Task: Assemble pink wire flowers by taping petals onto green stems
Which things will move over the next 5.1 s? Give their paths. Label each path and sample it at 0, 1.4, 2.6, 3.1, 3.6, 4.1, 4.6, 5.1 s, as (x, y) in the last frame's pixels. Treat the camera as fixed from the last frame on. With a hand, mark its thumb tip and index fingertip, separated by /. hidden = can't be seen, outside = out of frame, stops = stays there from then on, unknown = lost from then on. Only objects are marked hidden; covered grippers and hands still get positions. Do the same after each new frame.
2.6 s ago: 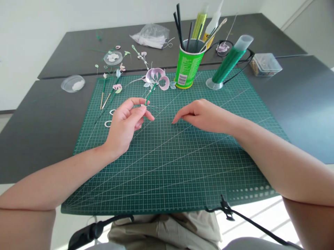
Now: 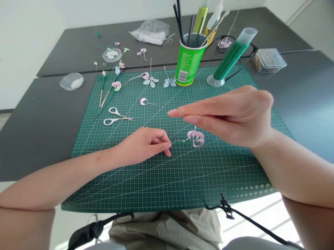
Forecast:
pink wire flower with beaded green stem: (192, 139) (197, 145) (201, 152) (203, 151) (175, 94) (172, 92) (170, 93) (177, 105)
left hand: (171, 146)/(167, 151) (173, 147)/(168, 148) (175, 154)/(171, 155) (174, 154)/(168, 149) (161, 118)/(160, 113) (161, 116)/(159, 113) (161, 116)/(159, 113) (164, 126)/(163, 122)
right hand: (184, 118)/(168, 115) (173, 107)/(172, 112) (170, 110)/(167, 114) (171, 111)/(167, 116) unknown

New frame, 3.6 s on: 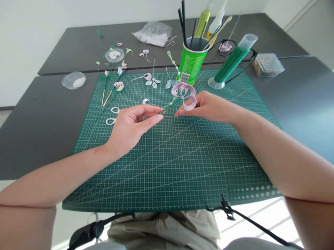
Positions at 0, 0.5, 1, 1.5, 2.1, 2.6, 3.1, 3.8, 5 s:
pink wire flower with beaded green stem: (180, 95) (176, 93) (174, 94) (180, 105) (191, 136) (194, 147) (196, 142) (185, 103) (170, 91)
left hand: (165, 118)/(164, 113) (165, 116)/(163, 113) (166, 116)/(163, 114) (167, 126)/(166, 122) (171, 141)/(168, 143) (173, 148)/(168, 148) (175, 142)/(166, 142) (163, 118)/(158, 121) (160, 115)/(154, 113)

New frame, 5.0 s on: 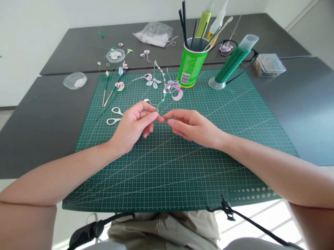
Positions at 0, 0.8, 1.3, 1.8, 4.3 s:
pink wire flower with beaded green stem: (170, 91) (183, 125) (191, 145) (196, 152) (165, 84)
left hand: (161, 115)/(154, 113) (167, 136)/(166, 139) (170, 147)/(169, 150) (173, 152)/(171, 153) (159, 113)/(154, 111)
right hand: (166, 123)/(160, 126) (183, 131)/(178, 138) (182, 124)/(170, 128) (178, 103)/(177, 120) (187, 104)/(187, 110)

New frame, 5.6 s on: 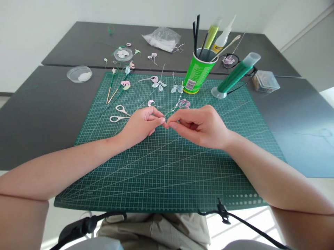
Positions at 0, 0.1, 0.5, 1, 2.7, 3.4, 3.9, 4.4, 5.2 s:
pink wire flower with beaded green stem: (181, 105) (183, 106) (187, 131) (192, 140) (182, 98) (166, 86) (185, 122) (193, 152) (197, 151)
left hand: (165, 122)/(162, 121) (166, 125)/(163, 125) (165, 133)/(166, 137) (172, 144)/(170, 148) (164, 117)/(161, 120) (157, 107)/(159, 106) (165, 126)/(166, 128) (171, 148)/(173, 151) (174, 151)/(172, 153)
right hand: (171, 124)/(169, 130) (174, 124)/(171, 132) (184, 116)/(176, 119) (181, 109)/(175, 110) (176, 113)/(176, 116) (181, 126)/(179, 130) (198, 162)/(185, 164) (197, 118)/(187, 119) (181, 107)/(175, 107)

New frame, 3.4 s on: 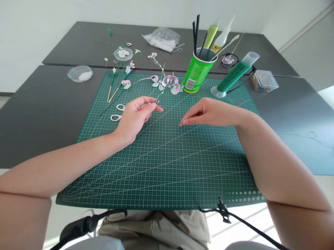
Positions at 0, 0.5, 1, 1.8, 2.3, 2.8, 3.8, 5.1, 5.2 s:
pink wire flower with beaded green stem: (167, 84) (185, 120) (193, 149) (197, 148) (202, 145) (196, 108) (182, 95) (194, 150) (196, 152)
left hand: (158, 105)/(159, 104) (165, 124)/(166, 126) (172, 145)/(174, 149) (174, 148)/(173, 151) (176, 144)/(173, 146) (170, 121)/(168, 122) (169, 115)/(169, 113) (173, 147)/(172, 151) (173, 149)/(173, 153)
right hand: (182, 124)/(179, 128) (199, 157)/(186, 160) (198, 114)/(188, 116) (181, 105)/(176, 105) (180, 109)/(176, 110) (177, 118)/(181, 121) (175, 114)/(169, 112) (186, 109)/(180, 108) (185, 107)/(180, 107)

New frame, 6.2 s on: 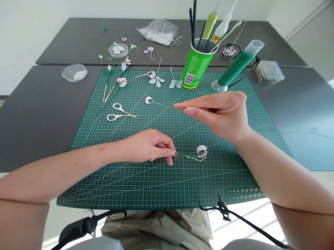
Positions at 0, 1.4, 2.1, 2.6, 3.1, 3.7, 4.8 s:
pink wire flower with beaded green stem: (199, 153) (193, 106) (181, 87) (179, 91) (171, 82) (183, 112) (203, 142)
left hand: (176, 155)/(173, 163) (169, 125)/(163, 127) (161, 108)/(159, 108) (161, 108)/(159, 114) (155, 102)/(156, 105) (163, 118)/(163, 119) (172, 140)/(171, 144)
right hand: (181, 111)/(174, 108) (182, 113)/(186, 118) (181, 114)/(181, 118) (181, 114)/(182, 118) (179, 128)/(180, 132) (182, 172)/(168, 177) (183, 98)/(177, 100)

